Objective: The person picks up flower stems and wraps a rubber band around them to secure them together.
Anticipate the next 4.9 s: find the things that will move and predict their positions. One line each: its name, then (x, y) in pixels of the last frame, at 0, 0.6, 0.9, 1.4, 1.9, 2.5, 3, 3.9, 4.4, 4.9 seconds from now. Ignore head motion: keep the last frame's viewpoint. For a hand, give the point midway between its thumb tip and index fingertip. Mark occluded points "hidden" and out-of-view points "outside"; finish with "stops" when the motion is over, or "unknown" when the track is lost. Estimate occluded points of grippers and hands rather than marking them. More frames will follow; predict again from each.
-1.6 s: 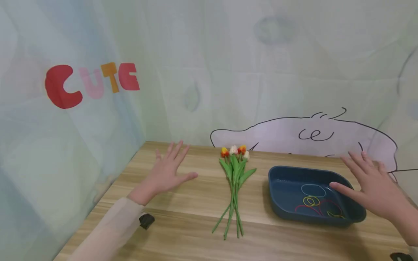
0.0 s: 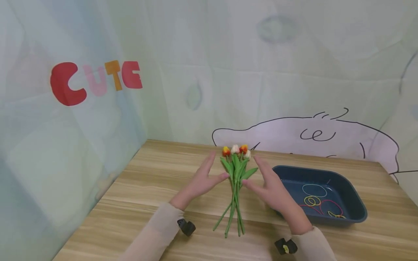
bunch of artificial tulips: (236, 183) (236, 183) (236, 183) (236, 183) (235, 183) (235, 183) (234, 184) (232, 183) (232, 168) (226, 164)
left hand: (214, 160) (223, 168) (226, 169) (228, 173) (231, 179) (232, 185) (232, 189) (232, 188) (231, 174) (227, 168)
right hand: (240, 167) (231, 176) (229, 178) (232, 183) (232, 184) (232, 187) (231, 190) (228, 188) (233, 174) (227, 188)

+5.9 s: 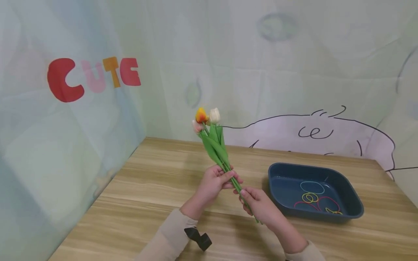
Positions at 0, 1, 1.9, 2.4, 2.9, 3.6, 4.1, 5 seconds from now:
bunch of artificial tulips: (225, 165) (223, 164) (217, 160) (217, 160) (218, 160) (218, 161) (217, 160) (214, 160)
light blue rubber band: (312, 187) (312, 187) (312, 187) (312, 187) (312, 187) (307, 185) (309, 183) (302, 176)
left hand: (227, 172) (228, 172) (222, 167) (222, 167) (222, 167) (222, 168) (221, 168) (217, 165)
right hand: (229, 191) (263, 177) (300, 173) (298, 182) (296, 190) (298, 192) (302, 184) (300, 174)

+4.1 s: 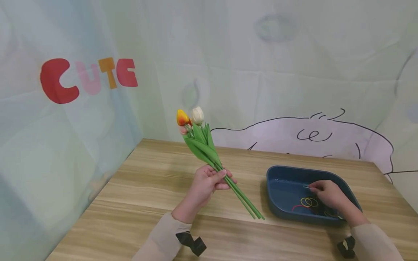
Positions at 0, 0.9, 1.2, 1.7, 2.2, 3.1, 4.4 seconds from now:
bunch of artificial tulips: (216, 164) (213, 163) (213, 163) (211, 162) (210, 162) (219, 167) (238, 186)
light blue rubber band: (310, 187) (304, 181) (301, 183) (288, 191) (276, 203) (265, 210) (242, 206)
left hand: (220, 171) (216, 169) (215, 168) (213, 166) (212, 165) (220, 173) (240, 192)
right hand: (301, 187) (300, 177) (297, 177) (286, 187) (278, 199) (267, 199) (242, 188)

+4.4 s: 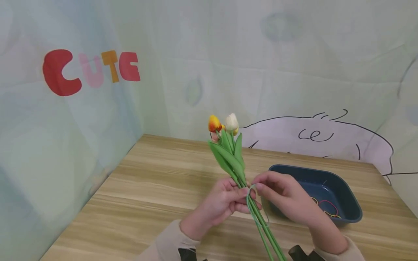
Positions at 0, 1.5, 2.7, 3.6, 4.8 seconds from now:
bunch of artificial tulips: (242, 183) (224, 169) (196, 150) (217, 164) (229, 170)
light blue rubber band: (253, 202) (261, 195) (226, 194) (244, 197) (256, 204)
left hand: (244, 189) (223, 175) (205, 154) (215, 170) (231, 181)
right hand: (246, 186) (281, 187) (220, 227) (257, 192) (265, 192)

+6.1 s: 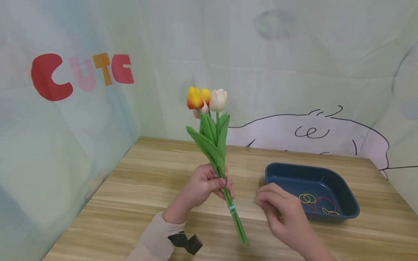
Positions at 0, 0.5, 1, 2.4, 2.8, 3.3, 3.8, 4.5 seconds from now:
bunch of artificial tulips: (220, 167) (194, 155) (194, 156) (207, 162) (208, 163) (219, 170) (236, 184) (232, 178)
light blue rubber band: (236, 206) (226, 179) (229, 183) (231, 202) (231, 203) (235, 211) (243, 222) (237, 218)
left hand: (221, 181) (198, 156) (201, 159) (207, 166) (208, 167) (218, 177) (234, 190) (232, 187)
right hand: (247, 201) (232, 202) (231, 204) (248, 220) (248, 221) (247, 221) (244, 227) (235, 238)

